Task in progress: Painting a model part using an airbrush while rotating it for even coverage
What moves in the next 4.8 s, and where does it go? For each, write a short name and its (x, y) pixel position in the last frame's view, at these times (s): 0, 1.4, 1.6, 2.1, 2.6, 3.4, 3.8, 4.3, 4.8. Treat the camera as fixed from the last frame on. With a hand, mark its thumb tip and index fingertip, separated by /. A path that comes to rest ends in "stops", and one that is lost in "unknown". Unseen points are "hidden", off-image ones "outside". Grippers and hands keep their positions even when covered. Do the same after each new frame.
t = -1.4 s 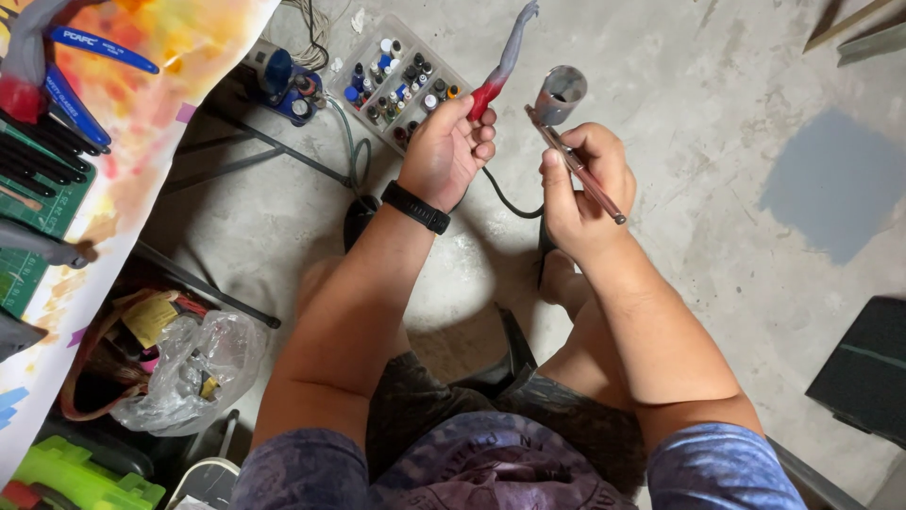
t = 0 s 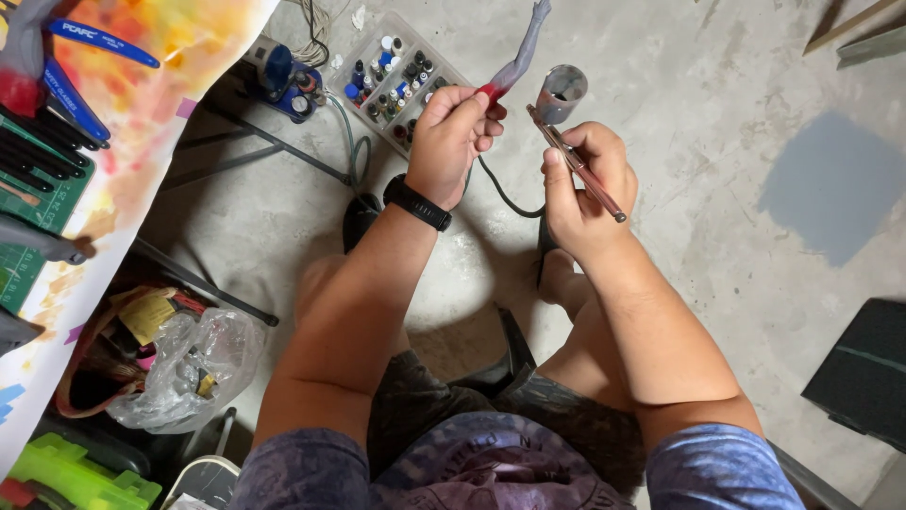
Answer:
airbrush with paint cup and red handle: (566, 153) (561, 156) (568, 152) (572, 150) (552, 158) (588, 135) (618, 123) (633, 109) (627, 101)
grey and red figure arm: (518, 62) (502, 68) (504, 65) (503, 60) (502, 60) (503, 63) (479, 40) outside outside
left hand: (484, 97)/(484, 100) (469, 95)/(479, 95) (466, 94)/(478, 96) (465, 89)/(470, 105) (462, 90)/(467, 105) (463, 93)/(467, 107) (436, 82)/(436, 85) (131, 21)/(108, 12) outside
right hand: (557, 152)/(570, 143) (548, 157)/(562, 148) (556, 153)/(569, 145) (560, 145)/(573, 138) (539, 155)/(549, 147) (579, 131)/(594, 121) (609, 123)/(625, 107) (624, 111)/(637, 91) (617, 105)/(630, 82)

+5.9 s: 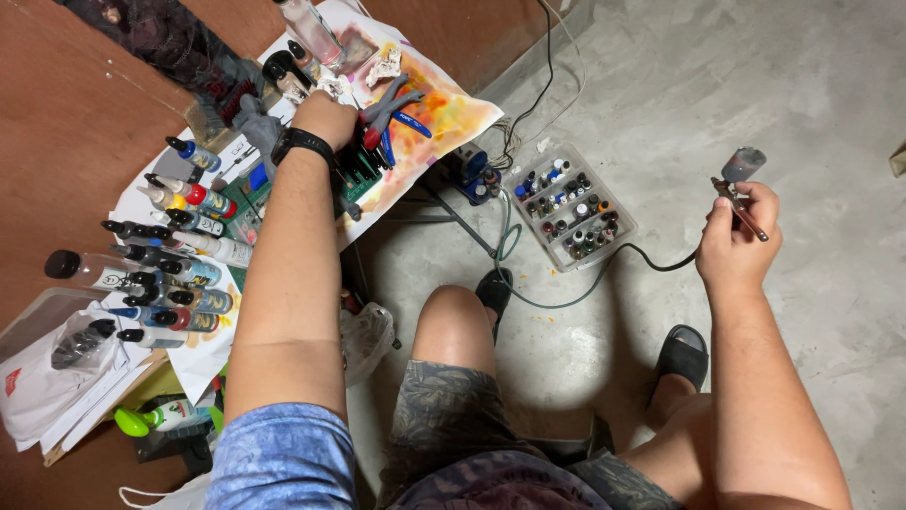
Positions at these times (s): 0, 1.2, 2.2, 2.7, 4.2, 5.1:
airbrush with paint cup and red handle: (735, 205) (746, 214) (658, 230) (679, 229) stops
grey and red figure arm: (388, 113) (548, 184) (603, 205) (619, 210) stops
left hand: (349, 112)/(335, 109) (545, 167)/(553, 165) (590, 202)/(590, 192) (591, 213)/(589, 187) (611, 210)/(610, 219) (611, 211)/(611, 218)
right hand: (727, 204)/(739, 189) (736, 209)/(744, 191) (622, 238)/(635, 224) (644, 233)/(656, 222) (667, 232)/(677, 222) (663, 230)/(675, 222)

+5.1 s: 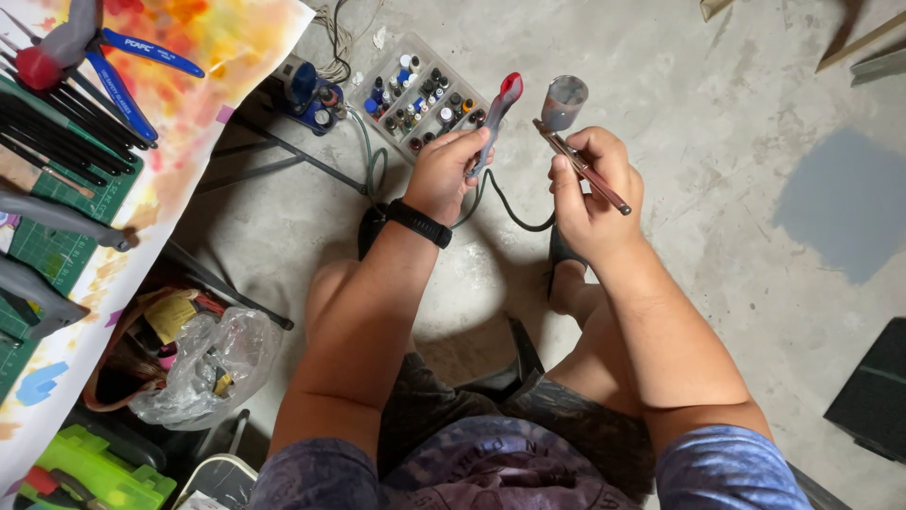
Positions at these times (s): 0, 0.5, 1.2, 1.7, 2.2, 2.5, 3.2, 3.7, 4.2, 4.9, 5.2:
airbrush with paint cup and red handle: (575, 159) (582, 153) (575, 161) (565, 167) (569, 166) (572, 164) (578, 162) (589, 157) (594, 159) (601, 161) (612, 159)
right hand: (563, 158)/(574, 146) (573, 153)/(582, 142) (563, 159)/(574, 149) (550, 164)/(560, 152) (555, 164)/(566, 154) (563, 163)/(573, 153) (569, 159)/(579, 150) (580, 153)/(590, 144) (585, 154)/(597, 141) (591, 159)/(601, 147) (605, 155)/(616, 135)

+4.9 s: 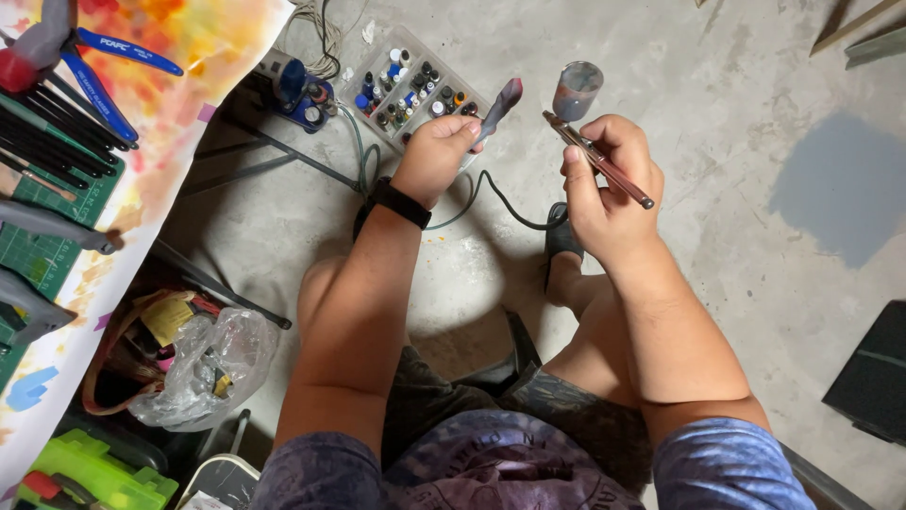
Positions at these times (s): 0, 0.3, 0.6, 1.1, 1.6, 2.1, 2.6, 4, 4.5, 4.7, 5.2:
airbrush with paint cup and red handle: (587, 150) (599, 148) (601, 146) (571, 157) (566, 156) (562, 158) (583, 145) (588, 143) (577, 146) (590, 140) (572, 150)
grey and red figure arm: (491, 118) (488, 113) (480, 104) (474, 96) (474, 98) (476, 99) (479, 99) (482, 105) stops
left hand: (475, 125)/(486, 129) (474, 122)/(483, 119) (470, 113)/(474, 101) (467, 110)/(463, 101) (471, 114)/(463, 104) (473, 115)/(464, 105) (474, 116)/(465, 106) (478, 122)/(471, 97) (478, 122)/(471, 101) stops
right hand: (578, 148)/(587, 136) (591, 144)/(602, 123) (592, 142)/(601, 119) (558, 157)/(571, 149) (555, 155)/(568, 146) (549, 158)/(562, 147) (573, 142)/(586, 131) (578, 139)/(592, 130) (568, 145)/(580, 134) (582, 136)/(594, 125) (563, 149)/(574, 138)

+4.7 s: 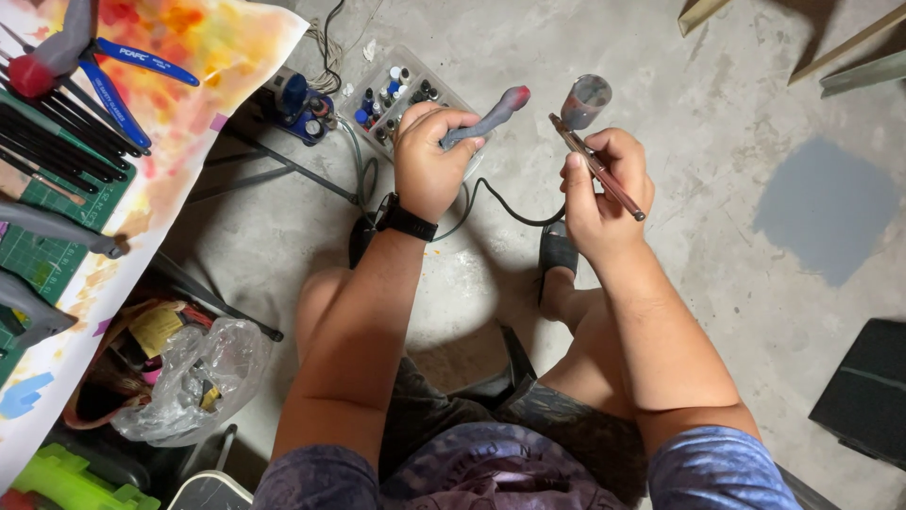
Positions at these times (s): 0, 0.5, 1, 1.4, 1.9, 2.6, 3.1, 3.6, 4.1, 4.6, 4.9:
airbrush with paint cup and red handle: (587, 159) (571, 168) (571, 167) (582, 163) (579, 165) (565, 168) (559, 170) (574, 164) (591, 161) (590, 162) (572, 170)
grey and red figure arm: (486, 125) (486, 125) (486, 125) (488, 125) (489, 126) (476, 111) (480, 112) (472, 111) (476, 118) stops
left hand: (480, 141)/(474, 120) (478, 140)/(475, 124) (479, 140)/(475, 125) (480, 141)/(477, 129) (478, 139)/(477, 130) (465, 115)/(467, 125) (464, 115)/(471, 124) (455, 125)/(460, 122) (462, 132)/(462, 127) stops
right hand: (580, 154)/(591, 144) (562, 166)/(573, 156) (559, 168)/(570, 158) (574, 160)/(585, 151) (567, 161)/(579, 151) (557, 164)/(564, 151) (550, 167)/(559, 159) (566, 163)/(577, 151) (580, 160)/(595, 150) (580, 157)/(592, 147) (559, 166)/(568, 157)

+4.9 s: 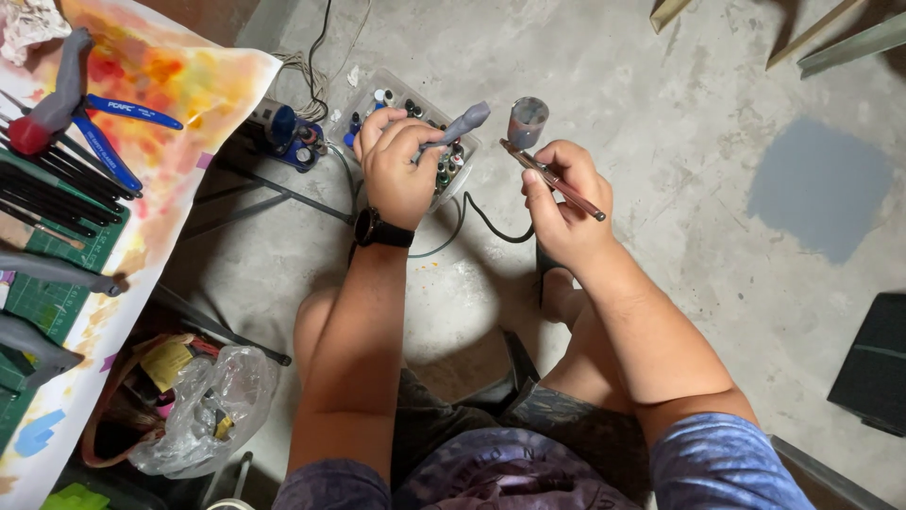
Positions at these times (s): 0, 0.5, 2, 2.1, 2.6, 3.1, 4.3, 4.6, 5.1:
airbrush with paint cup and red handle: (544, 173) (555, 154) (579, 160) (577, 160) (575, 158) (564, 160) (546, 166) stops
grey and red figure arm: (453, 130) (446, 131) (472, 120) (475, 120) (473, 122) (479, 123) (474, 119) stops
left hand: (443, 144)/(439, 141) (437, 147)/(435, 138) (461, 137)/(462, 126) (463, 139)/(464, 128) (462, 139)/(462, 128) (469, 144)/(467, 130) (469, 143)/(464, 130) (468, 141)/(463, 128) (457, 133)/(460, 126)
right hand: (532, 170)/(539, 161) (548, 149)/(556, 138) (568, 155)/(577, 145) (566, 155)/(575, 145) (563, 155)/(573, 144) (554, 157)/(563, 147) (535, 164)/(544, 153) stops

